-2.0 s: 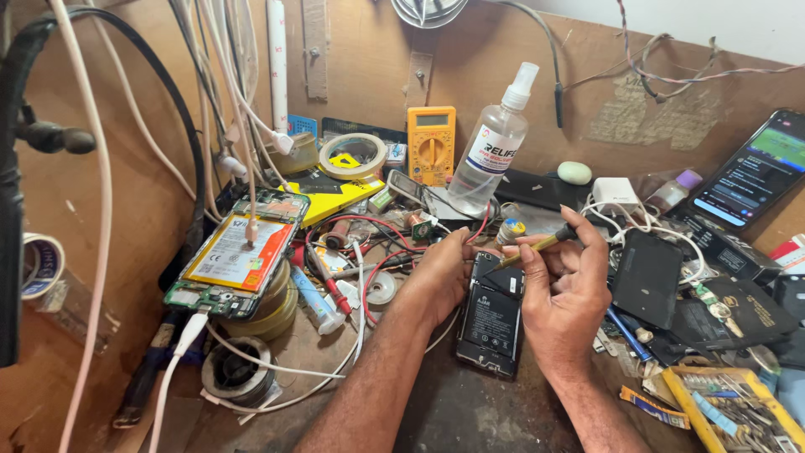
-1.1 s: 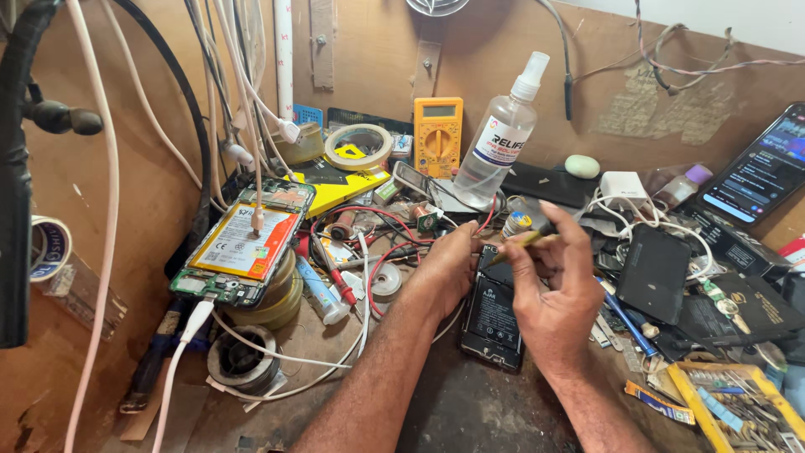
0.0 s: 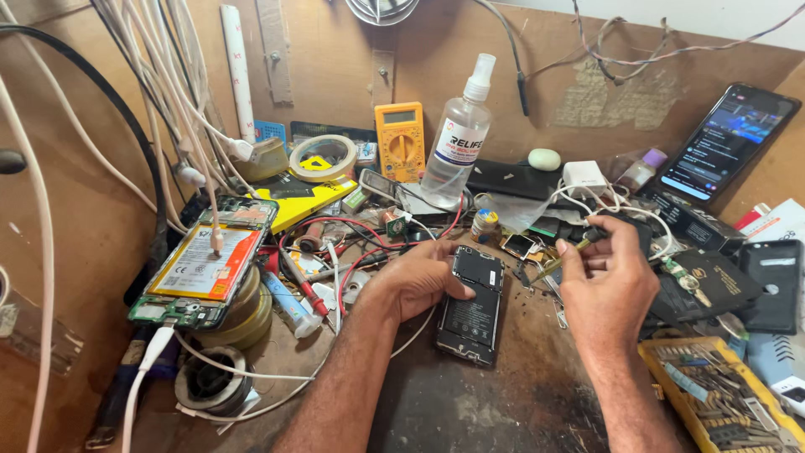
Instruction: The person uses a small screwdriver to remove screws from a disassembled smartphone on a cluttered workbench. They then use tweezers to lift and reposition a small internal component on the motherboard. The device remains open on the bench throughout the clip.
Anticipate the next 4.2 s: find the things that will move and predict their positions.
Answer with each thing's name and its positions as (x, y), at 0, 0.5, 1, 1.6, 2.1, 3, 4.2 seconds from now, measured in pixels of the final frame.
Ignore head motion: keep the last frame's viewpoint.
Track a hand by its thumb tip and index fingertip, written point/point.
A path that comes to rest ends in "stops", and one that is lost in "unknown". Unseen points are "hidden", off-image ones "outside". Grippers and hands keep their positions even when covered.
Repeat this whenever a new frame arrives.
opened black smartphone: (472, 306) (473, 305) (476, 300) (473, 298) (471, 297) (473, 294) (488, 301)
small yellow and black screwdriver: (563, 255) (560, 250) (599, 248) (550, 246) (522, 298) (515, 294) (522, 291)
left hand: (468, 295)/(482, 260) (467, 289)/(483, 248) (472, 285)/(484, 239) (466, 284)/(476, 239) (463, 279)/(473, 230) (463, 275)/(471, 236) (474, 272)/(477, 244)
right hand: (564, 243)/(590, 221) (544, 244)/(569, 226) (626, 243)/(639, 250) (547, 239)/(520, 233) (502, 290)/(502, 278) (498, 287)/(499, 275) (509, 280)/(506, 275)

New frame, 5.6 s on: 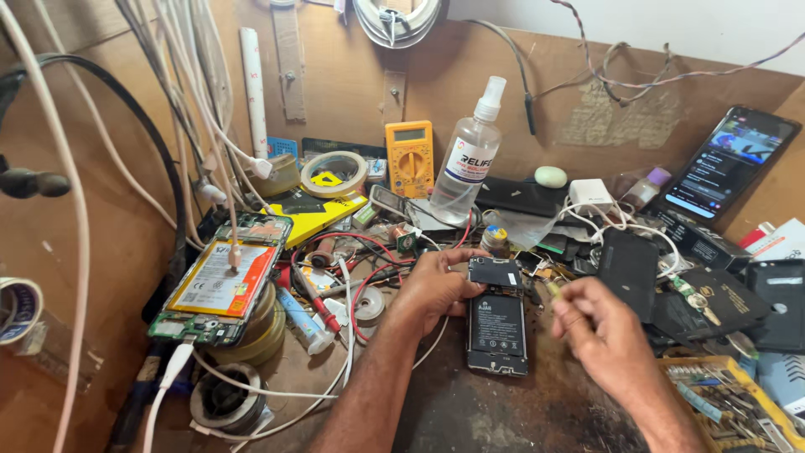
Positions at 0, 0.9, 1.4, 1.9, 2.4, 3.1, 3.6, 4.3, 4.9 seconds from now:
opened black smartphone: (497, 318) (498, 327) (494, 330) (490, 339) (489, 334) stops
small yellow and black screwdriver: (562, 299) (519, 302) (513, 312) (529, 286) (559, 279) (561, 282) (567, 281) (554, 282) (530, 300)
small black motherboard cover: (494, 273) (492, 280) (491, 278) (528, 263) (528, 264) (529, 264) (531, 264) (523, 264) (506, 288)
left hand: (482, 288)/(490, 260) (490, 291)/(497, 275) (483, 296)/(496, 276) (490, 305)/(503, 281) (489, 299)/(490, 278) (483, 272)/(488, 282) (488, 288)/(485, 284) (476, 258)/(481, 278) (473, 271)/(476, 277)
right hand: (556, 308)/(554, 308) (527, 305)/(510, 274) (531, 309)/(508, 281) (538, 292)/(524, 262) (539, 275)/(545, 268) (541, 273)/(548, 268) (543, 270)/(551, 263) (533, 273)/(540, 262) (502, 301)/(506, 276)

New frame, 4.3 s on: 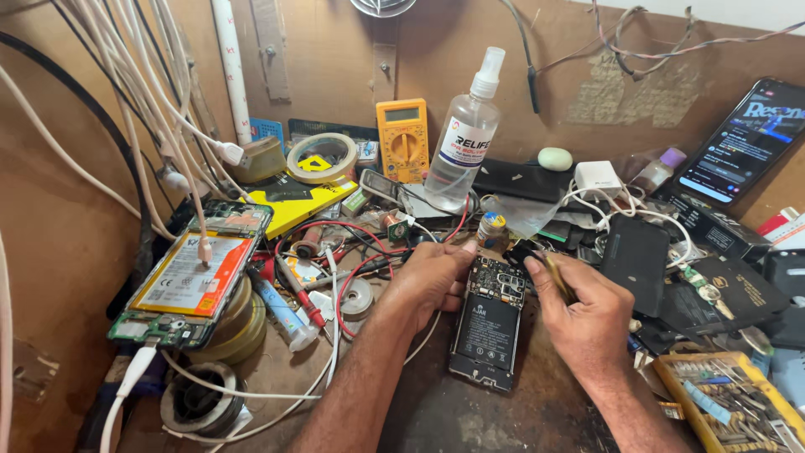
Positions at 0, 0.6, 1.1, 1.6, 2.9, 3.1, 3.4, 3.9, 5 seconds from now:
opened black smartphone: (491, 323) (486, 319) (488, 318) (490, 318) (491, 317) (488, 316) (475, 310) (484, 295) (475, 314)
small yellow and black screwdriver: (555, 273) (530, 292) (534, 283) (546, 283) (576, 269) (560, 276) (572, 269) (531, 291) (612, 336)
small black motherboard cover: (523, 253) (506, 280) (509, 282) (511, 287) (546, 265) (543, 276) (535, 280) hidden (539, 284)
small worn cleaning brush: (706, 291) (706, 291) (706, 291) (706, 291) (706, 291) (706, 291) (706, 291) (706, 291) (695, 274)
left hand: (474, 245)/(479, 266) (471, 259)/(475, 265) (471, 244)/(478, 262) (463, 244)/(479, 261) (483, 265)/(477, 269) (483, 268)/(481, 267) (470, 264)/(464, 260) (466, 247)/(469, 247) (478, 275)/(483, 251)
right hand: (532, 263)/(540, 252) (499, 292)/(504, 266) (498, 305)/(510, 254) (506, 312)/(517, 261) (541, 277)/(566, 243) (533, 287)/(552, 254) (544, 269)/(561, 249) (501, 294)/(490, 305) (694, 267)/(697, 255)

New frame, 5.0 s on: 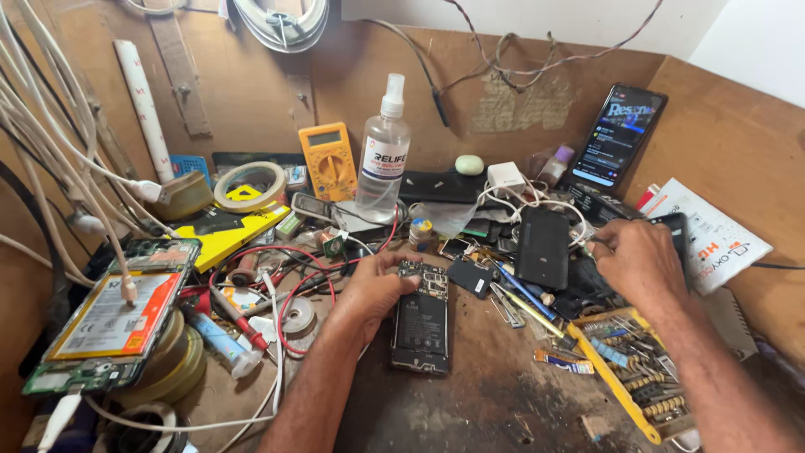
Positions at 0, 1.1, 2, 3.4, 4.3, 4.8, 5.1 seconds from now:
opened black smartphone: (421, 317) (422, 316) (431, 307) (430, 316) (429, 331) stops
small worn cleaning brush: (595, 249) (633, 204) hidden (479, 295) (457, 295) (441, 304) (438, 304)
left hand: (418, 279)/(421, 257) (419, 278)/(422, 258) (422, 272)/(425, 254) (421, 288)/(425, 266) (424, 306)/(432, 281) stops
right hand: (595, 243)/(597, 234) (620, 206)/(621, 183) (674, 216)/(655, 219) (485, 297)/(478, 300) (469, 303)/(461, 275) (455, 320)/(439, 289) (451, 325)/(433, 295)

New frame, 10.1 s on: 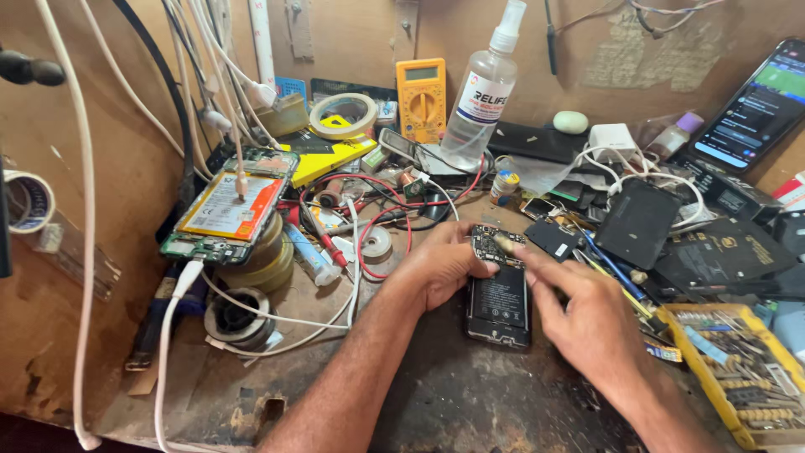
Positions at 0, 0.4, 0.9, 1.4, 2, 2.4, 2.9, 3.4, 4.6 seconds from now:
opened black smartphone: (499, 287) (499, 288) (487, 272) (480, 277) (483, 278) (482, 278) (481, 279) (480, 279) (482, 270)
small worn cleaning brush: (518, 254) (579, 231) (548, 223) (519, 237) (548, 231) (525, 236) (520, 238) (523, 235) (530, 250)
left hand: (493, 269)/(502, 235) (496, 269)/(508, 242) (499, 253)/(503, 209) (489, 262)/(506, 222) (489, 260)/(498, 218) (490, 261)/(506, 225) (489, 262)/(500, 226) (489, 263)/(502, 232) (486, 250)/(489, 224)
right hand: (525, 285)/(513, 250) (579, 248)/(575, 242) (524, 233)/(525, 241) (510, 258)/(508, 254) (533, 249)/(530, 246) (515, 259)/(511, 254) (512, 261)/(507, 255) (511, 257)/(505, 257) (521, 261)/(528, 251)

